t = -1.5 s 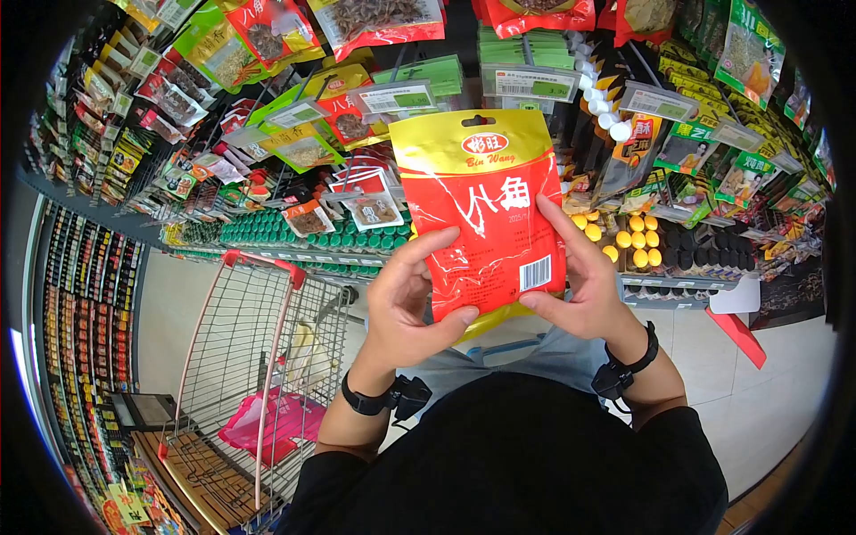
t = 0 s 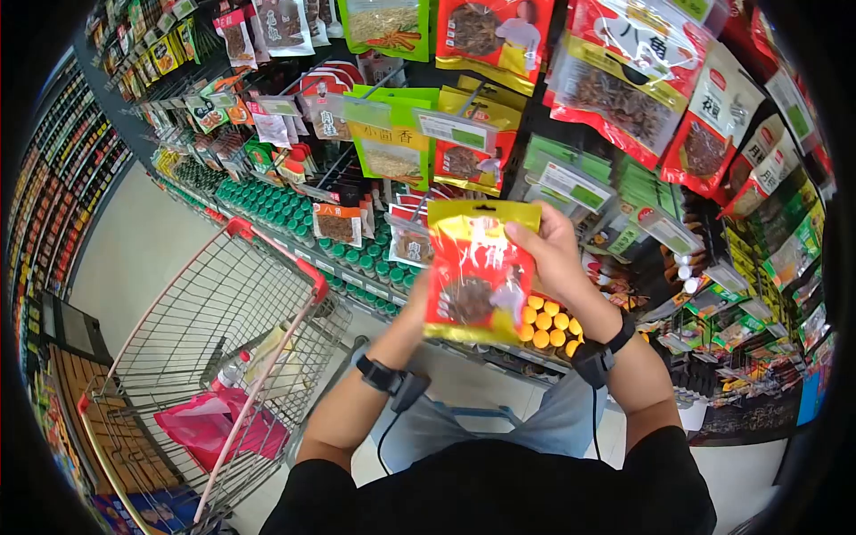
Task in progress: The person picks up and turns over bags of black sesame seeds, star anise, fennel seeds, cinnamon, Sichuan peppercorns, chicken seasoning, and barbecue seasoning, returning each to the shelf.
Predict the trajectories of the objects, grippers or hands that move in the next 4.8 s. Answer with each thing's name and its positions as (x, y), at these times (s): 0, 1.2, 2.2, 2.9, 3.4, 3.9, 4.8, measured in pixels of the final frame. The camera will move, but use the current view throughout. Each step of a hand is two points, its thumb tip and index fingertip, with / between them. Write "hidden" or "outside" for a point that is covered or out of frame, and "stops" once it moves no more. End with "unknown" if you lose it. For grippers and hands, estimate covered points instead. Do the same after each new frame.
red and gold star anise bag: (479, 272) (461, 168) (468, 160) stops
wire shopping cart with red trim: (207, 374) (207, 374) (207, 374) (206, 371) (195, 362) (171, 321) (161, 300)
blue plastic stool: (479, 419) (479, 419) hidden hidden (455, 405) (385, 373) (357, 333)
left hand: (435, 246)/(469, 248) (450, 123)/(450, 118) (341, 291)/(320, 264) (281, 354)/(273, 363) (229, 292)/(225, 309) (179, 269)/(177, 281) (165, 268)/(163, 281)
right hand: (508, 225)/(508, 217) (476, 121)/(472, 127) (508, 406)/(504, 399) (499, 441)/(497, 435) (466, 440)/(465, 434) (381, 399)/(392, 397) (354, 357)/(372, 358)

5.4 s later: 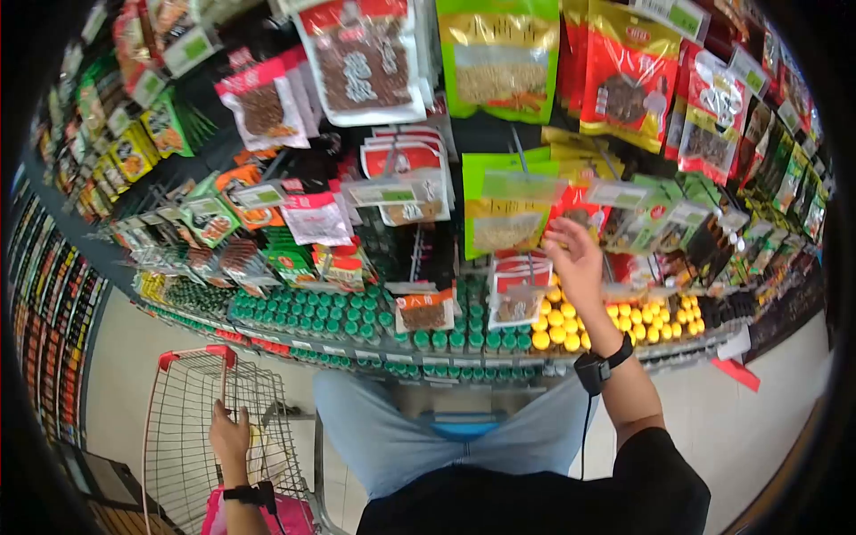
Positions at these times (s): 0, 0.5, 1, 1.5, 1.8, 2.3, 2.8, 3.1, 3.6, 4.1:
wire shopping cart with red trim: (217, 448) (206, 439) (205, 429) (232, 433) stops
green and gold fennel seed bag: (508, 210) (500, 214) (504, 225) (484, 286) (483, 301) (436, 293) (457, 288) (453, 290) (465, 294) (461, 296)
left hand: (243, 413)/(219, 403) (232, 394)/(209, 384) (233, 400)/(210, 385) (328, 365)/(318, 331) (465, 358)/(457, 316) (432, 362)/(434, 336) (448, 374)/(446, 343) (446, 375)/(442, 344) (451, 377)/(449, 350) (451, 368)/(453, 352)
right hand: (545, 247)/(553, 224) (518, 241)/(527, 223) (523, 249)/(522, 238) (510, 318)/(505, 302) (502, 366)/(501, 340) (490, 380)/(496, 339) (497, 366)/(511, 309) (493, 368)/(509, 309) (489, 366)/(490, 341) (488, 367)/(489, 343)

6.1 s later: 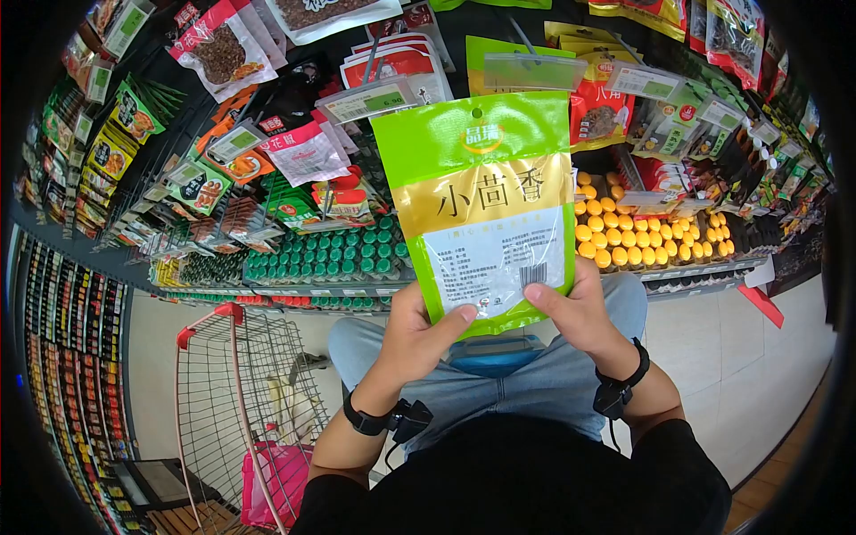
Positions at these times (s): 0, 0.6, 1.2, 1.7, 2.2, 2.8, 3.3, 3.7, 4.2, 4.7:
green and gold fennel seed bag: (486, 214) (488, 214) (489, 217) (505, 313) (522, 197) (530, 111) (529, 101) (520, 89) stops
red and white cinnamon bag: (396, 80) (396, 80) (396, 80) (396, 80) (396, 80) (396, 80) (396, 80) (396, 80) (392, 95) (401, 150)
left hand: (471, 309)/(476, 283) (474, 311)/(479, 284) (473, 315)/(478, 283) (510, 283)/(527, 342) (420, 166)/(477, 160) (513, 86)/(508, 81) (519, 65)/(511, 64) (483, 65)/(480, 59) (381, 121)/(369, 109) (412, 191)/(405, 167)

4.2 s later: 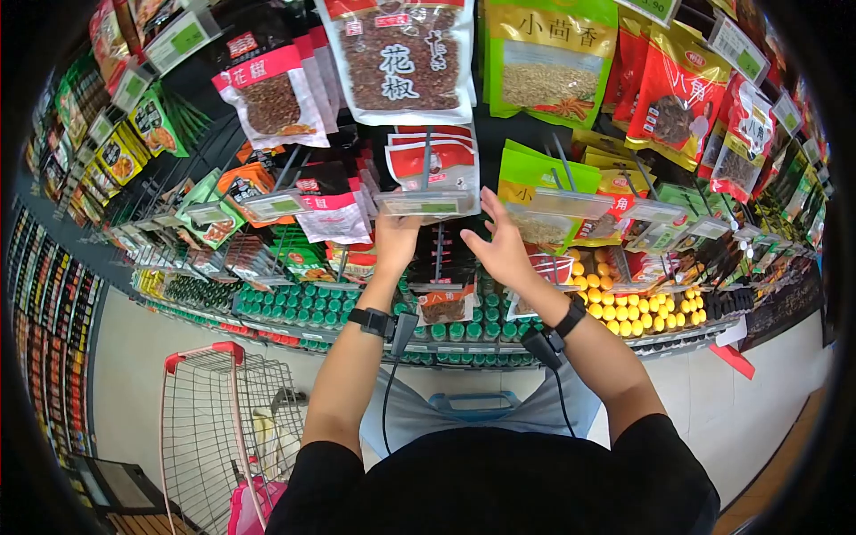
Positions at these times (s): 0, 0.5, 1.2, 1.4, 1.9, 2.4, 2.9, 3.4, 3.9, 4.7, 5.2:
red and white cinnamon bag: (431, 182) (446, 252) (496, 294) (492, 288) (494, 290) (497, 294) (506, 280) (502, 283) (500, 284) (414, 322) (444, 261)
left hand: (416, 206)/(406, 190) (450, 290)/(442, 262) (485, 338)/(455, 290) (494, 348)/(473, 299) (480, 332)/(478, 305) (488, 346)/(486, 319) (497, 349)/(487, 303) unknown
right hand: (466, 232)/(483, 195) (471, 285)/(467, 258) (508, 348)/(504, 321) (511, 349)/(515, 304) (527, 346)/(538, 282) (529, 349)/(550, 282) (535, 338)/(558, 270) (536, 337)/(553, 270) (535, 338)/(551, 271) (501, 333)/(512, 261) (455, 233)/(458, 233)

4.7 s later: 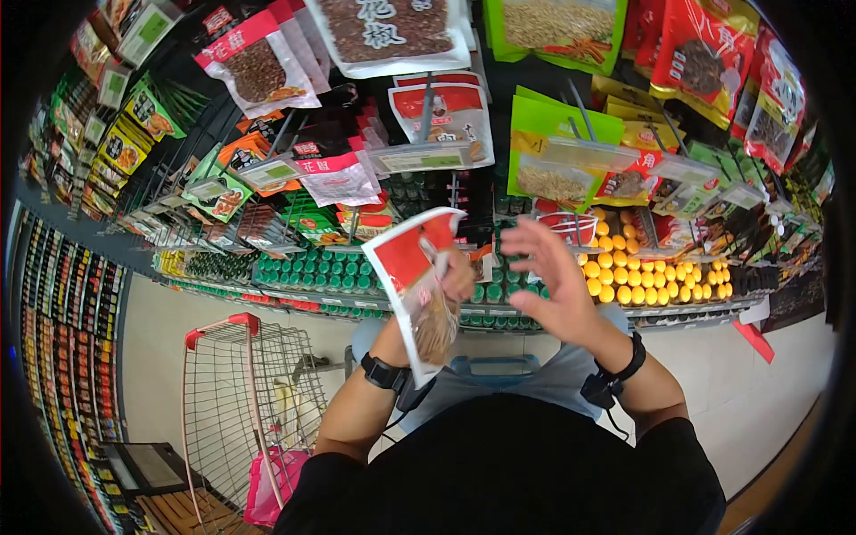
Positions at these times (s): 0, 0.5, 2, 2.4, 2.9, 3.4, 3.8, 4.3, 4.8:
red and white cinnamon bag: (420, 288) (459, 220) (439, 167) (442, 137) stops
black and pink Sichuan peppercorn bag: (333, 166) (333, 166) (333, 166) (333, 166) (333, 168) (309, 243) (398, 257) (437, 274) (515, 264)
left hand: (431, 257)/(454, 264) (382, 186)/(417, 180) (422, 142)/(411, 129) (399, 122)/(394, 108) (344, 273)/(344, 265) (280, 301)/(274, 289) (380, 335)/(346, 286) (422, 322)/(420, 290) (503, 312)/(503, 286)
right hand: (511, 302)/(524, 220) (463, 189)/(467, 189) (434, 134)/(438, 132) (457, 155)/(466, 128) (338, 191)/(350, 157) (315, 251)/(313, 228) (387, 292)/(383, 266) (482, 300)/(485, 276) (543, 299)/(539, 272)

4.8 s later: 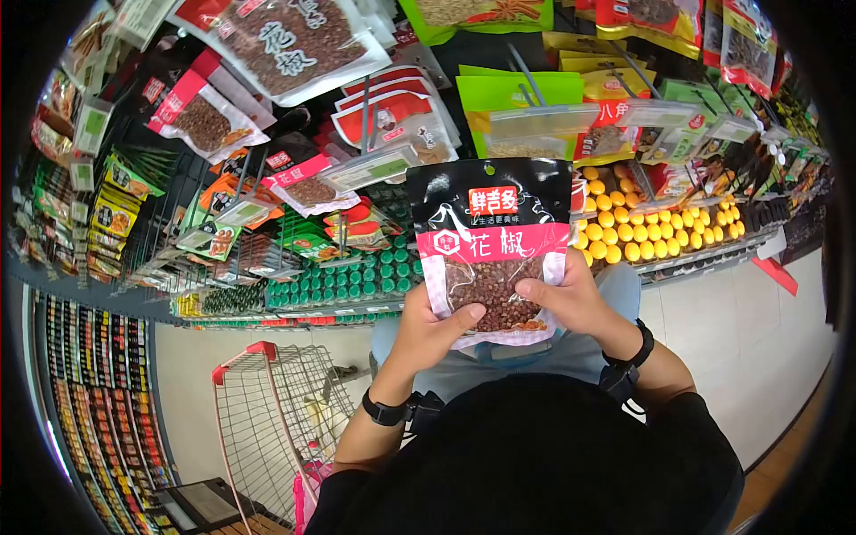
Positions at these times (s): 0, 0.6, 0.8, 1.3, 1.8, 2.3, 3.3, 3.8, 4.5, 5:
black and pink Sichuan peppercorn bag: (492, 251) (489, 250) (488, 253) (500, 239) (493, 246) (447, 253) (502, 337) stops
left hand: (481, 307)/(479, 279) (482, 308)/(477, 274) (482, 313)/(477, 275) (458, 315)/(466, 280) (452, 308)/(454, 267) (435, 291)/(434, 267) (448, 290)/(442, 274) stops
right hand: (521, 286)/(513, 258) (520, 305)/(514, 268) (520, 305)/(513, 269) (537, 270)/(526, 244) (533, 261)/(520, 246) (521, 334)/(506, 327) (529, 279)/(527, 284) (527, 279)/(525, 284) unknown

